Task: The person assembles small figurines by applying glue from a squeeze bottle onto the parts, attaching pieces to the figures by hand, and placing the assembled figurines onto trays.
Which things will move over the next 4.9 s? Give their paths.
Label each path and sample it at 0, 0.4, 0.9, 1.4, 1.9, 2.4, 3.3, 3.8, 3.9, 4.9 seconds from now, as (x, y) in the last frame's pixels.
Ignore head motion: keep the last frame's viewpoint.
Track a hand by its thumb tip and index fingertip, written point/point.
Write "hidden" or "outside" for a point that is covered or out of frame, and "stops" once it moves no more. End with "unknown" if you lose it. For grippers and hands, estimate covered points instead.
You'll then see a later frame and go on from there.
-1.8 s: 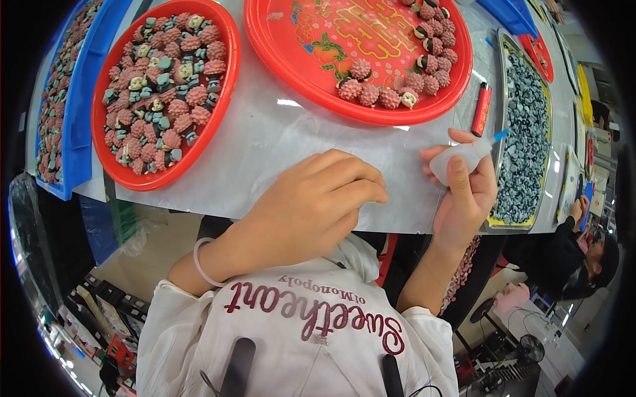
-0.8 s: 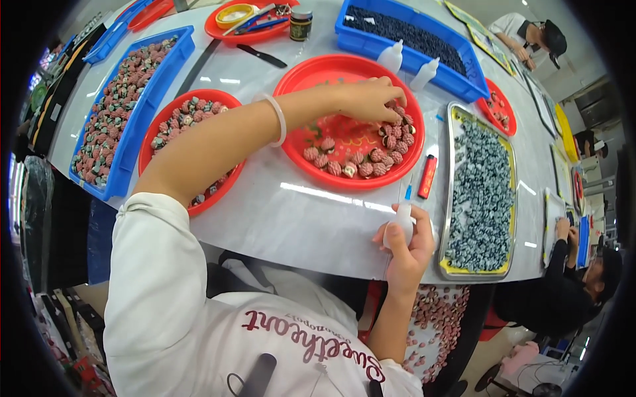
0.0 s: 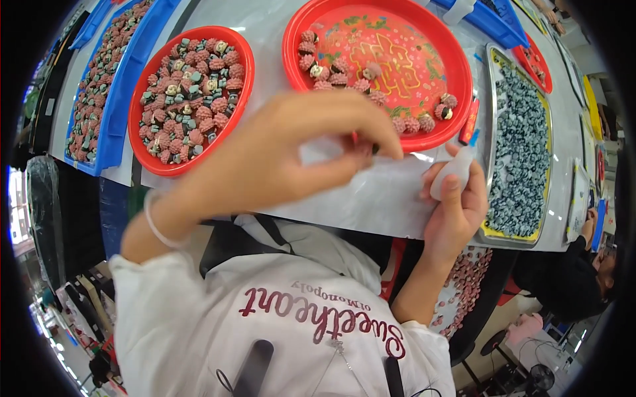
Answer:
glue squeeze bottle with blue needle tip: (454, 173) (456, 190) (475, 206) (457, 199) (446, 211) (431, 165) (425, 168) stops
figurine head with pink bumpy hat: (366, 147) (364, 179) (366, 189) (364, 183) (364, 181) (361, 183) (369, 188) (368, 191) stops
left hand: (362, 169)/(385, 156) (368, 186)/(375, 171) (364, 203)/(376, 179) (365, 194)/(376, 172) (364, 187)/(373, 167) (359, 191)/(370, 172) (367, 199)/(376, 178) (369, 201)/(372, 180) (366, 200)/(372, 179) (367, 203)/(376, 186)
right hand: (454, 171)/(451, 148) (475, 205)/(471, 176) (498, 258)/(506, 193) (491, 229)/(486, 189) (455, 270)/(480, 206) (416, 180)/(443, 160) (526, 198)/(531, 186) (529, 200)/(536, 186) (535, 204)/(542, 190) (544, 191)/(546, 180)

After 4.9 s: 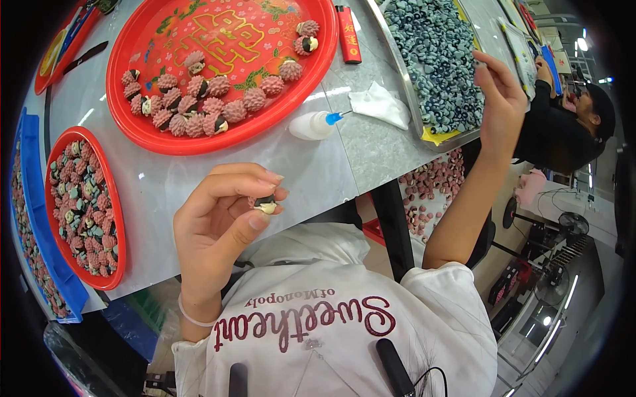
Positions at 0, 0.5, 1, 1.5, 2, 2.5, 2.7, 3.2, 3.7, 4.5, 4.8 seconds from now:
glue squeeze bottle with blue needle tip: (313, 125) (313, 125) (313, 125) (313, 125) (313, 125) (313, 125) (313, 125) (313, 125) (313, 125) (313, 125) (290, 153)
figurine head with pink bumpy hat: (263, 203) (261, 207) (255, 219) (261, 219) (267, 221) (262, 205) (250, 217) hidden hidden hidden hidden
small blue-grey figurine body: hidden (436, 153) (287, 212) (280, 217) (284, 227) (273, 220) (259, 233) hidden hidden hidden hidden
figurine head with pink bumpy hat: hidden hidden hidden hidden hidden hidden hidden hidden hidden (203, 55) (241, 201)
left hand: (266, 214)/(265, 186) (265, 221)/(258, 184) (248, 237)/(248, 187) (257, 238)/(258, 191) (263, 233)/(263, 192) (274, 236)/(271, 182) (281, 263)/(268, 197) (85, 220)/(70, 205) (87, 218)/(75, 199) (189, 78)/(215, 46) (247, 221)/(240, 186)
right hand: (484, 67)/(480, 54) (454, 166)/(438, 131) (292, 233)/(304, 202) (282, 222)/(293, 213) (299, 242)/(317, 212) (290, 229)/(323, 187) (286, 231)/(324, 190) (327, 176)/(344, 173) (333, 172)/(347, 174) (374, 138)/(378, 136) (294, 167)/(290, 126)

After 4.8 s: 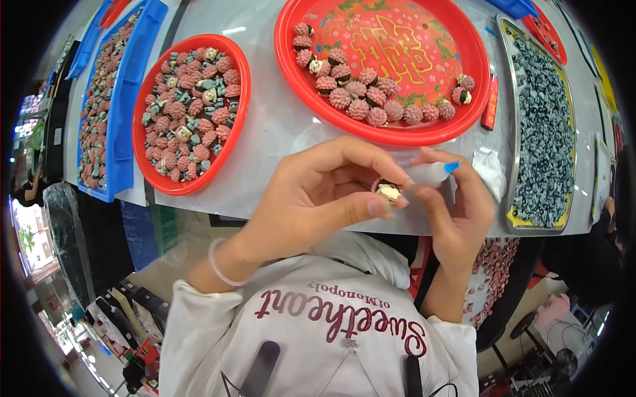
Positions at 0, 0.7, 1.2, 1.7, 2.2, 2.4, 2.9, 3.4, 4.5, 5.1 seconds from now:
glue squeeze bottle with blue needle tip: (427, 175) (509, 208) (488, 231) (463, 170) (456, 175) stops
figurine head with pink bumpy hat: (388, 191) (398, 198) (398, 198) (398, 200) (400, 200) (401, 200) (400, 203) (403, 212) (192, 108) hidden
small blue-grey figurine body: hidden hidden hidden hidden hidden hidden (529, 220) (443, 224) (187, 126) hidden
left hand: (386, 208)/(391, 178) (397, 211)/(403, 182) (399, 212)/(406, 185) (404, 213)/(402, 185) unknown
right hand: (418, 186)/(431, 153) (534, 230)/(526, 181) (486, 282)/(515, 216) (453, 182)/(479, 161) (541, 173)/(543, 160) (539, 175)/(542, 163) (540, 234)/(533, 205) (426, 250)/(465, 215) (424, 277)/(436, 223) (465, 232)/(470, 221)

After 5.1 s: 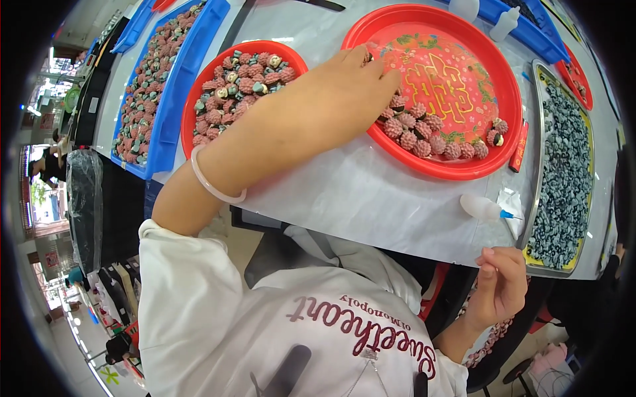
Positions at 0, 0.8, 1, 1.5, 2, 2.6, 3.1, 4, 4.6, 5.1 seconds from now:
glue squeeze bottle with blue needle tip: (481, 207) (481, 207) (477, 211) (522, 259) (513, 250) (531, 261) (494, 210) stops
round red tray with gold character: (432, 91) (427, 110) stops
figurine head with pink bumpy hat: hidden (418, 131) (425, 219) (437, 228) (437, 224) (440, 220) (430, 204) (438, 229) (440, 238) (443, 235)
small blue-grey figurine body: hidden hidden hidden hidden hidden hidden hidden (507, 283) (455, 249) (454, 242)
left hand: (368, 93)/(398, 76) (413, 145)/(425, 128) (426, 243)/(437, 215) (437, 246)/(441, 212) (438, 237)/(444, 207) (441, 229)/(444, 205) (429, 214)/(429, 189) (436, 236)/(447, 209) (443, 245)/(443, 220) (442, 249)/(448, 221)
right hand: (483, 261)/(489, 252) (515, 234)/(525, 219) (470, 221)/(490, 197) (528, 279)/(539, 240) (530, 281)/(535, 237) (540, 284)/(564, 249) (511, 227)/(524, 208) (514, 293)/(514, 275) (441, 262)/(470, 248) (446, 247)/(466, 243)

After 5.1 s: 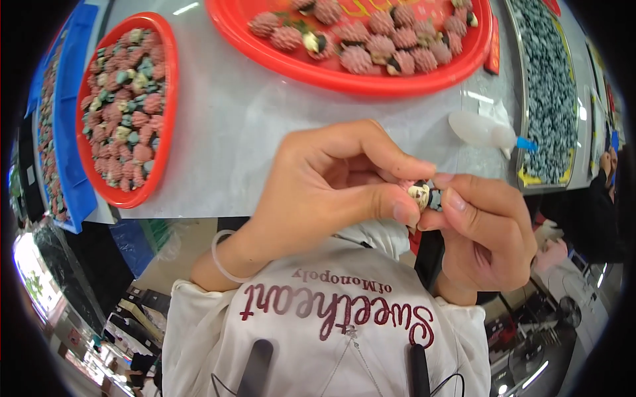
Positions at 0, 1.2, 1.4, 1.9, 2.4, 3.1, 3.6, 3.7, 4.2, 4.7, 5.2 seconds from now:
glue squeeze bottle with blue needle tip: (482, 131) (482, 131) (482, 131) (482, 131) (469, 149) (536, 199) (536, 186) (536, 186) (531, 189) (535, 224) (520, 241)
figurine head with pink bumpy hat: hidden hidden hidden hidden (385, 50) (403, 180) (401, 182) (400, 178) (409, 179) (411, 182) (405, 180)
left hand: (420, 220)/(420, 168) (108, 131)/(99, 118) (107, 134)/(100, 114) (326, 20)/(335, 8) (391, 39)/(393, 41) (416, 199)/(406, 145) (387, 160)/(408, 155) (390, 156)/(410, 153) (413, 204)/(408, 144) (416, 203)/(412, 150) (410, 196)/(406, 146)
right hand: (425, 205)/(454, 198) (394, 179)/(389, 172) (396, 181)/(392, 175) (469, 208)/(474, 196) (458, 152)/(472, 118) (552, 228)/(547, 164) (575, 205)/(546, 146) (574, 205)/(547, 146) (564, 212)/(541, 152) (545, 275)/(558, 191) (514, 299)/(550, 221)

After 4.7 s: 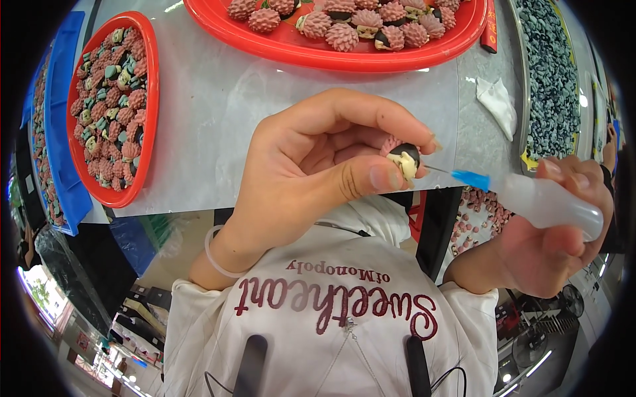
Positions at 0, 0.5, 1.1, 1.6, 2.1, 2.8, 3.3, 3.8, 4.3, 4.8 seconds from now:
glue squeeze bottle with blue needle tip: (548, 204) (532, 225) (461, 94) (456, 92) stops
crumpled white tissue: (496, 104) (496, 104) (496, 120) (495, 141) (430, 119) (449, 126) stops
figurine head with pink bumpy hat: (401, 158) (393, 155) (390, 154) (393, 158) (372, 147) (358, 103) (353, 150) (353, 156) (367, 152) (369, 155)
small blue-grey figurine body: hidden hidden hidden hidden hidden hidden (541, 209) (432, 173) (421, 162) (401, 160)
left hand: (406, 180)/(402, 122) (398, 172)/(394, 118) (388, 167)/(390, 117) (395, 174)/(395, 120) (380, 154)/(365, 115) (354, 108)/(344, 84) (334, 152)/(352, 108) (335, 164)/(359, 125) (365, 157)/(372, 116) (367, 169)/(374, 122)
right hand: (558, 265)/(568, 169) (523, 291)/(562, 202) (463, 114)/(496, 85) (497, 157)/(503, 140) (451, 160)/(449, 128) (562, 96)/(564, 87) (553, 222)/(554, 185) (433, 207)/(456, 152) (424, 180)/(464, 145) (401, 167)/(416, 161)

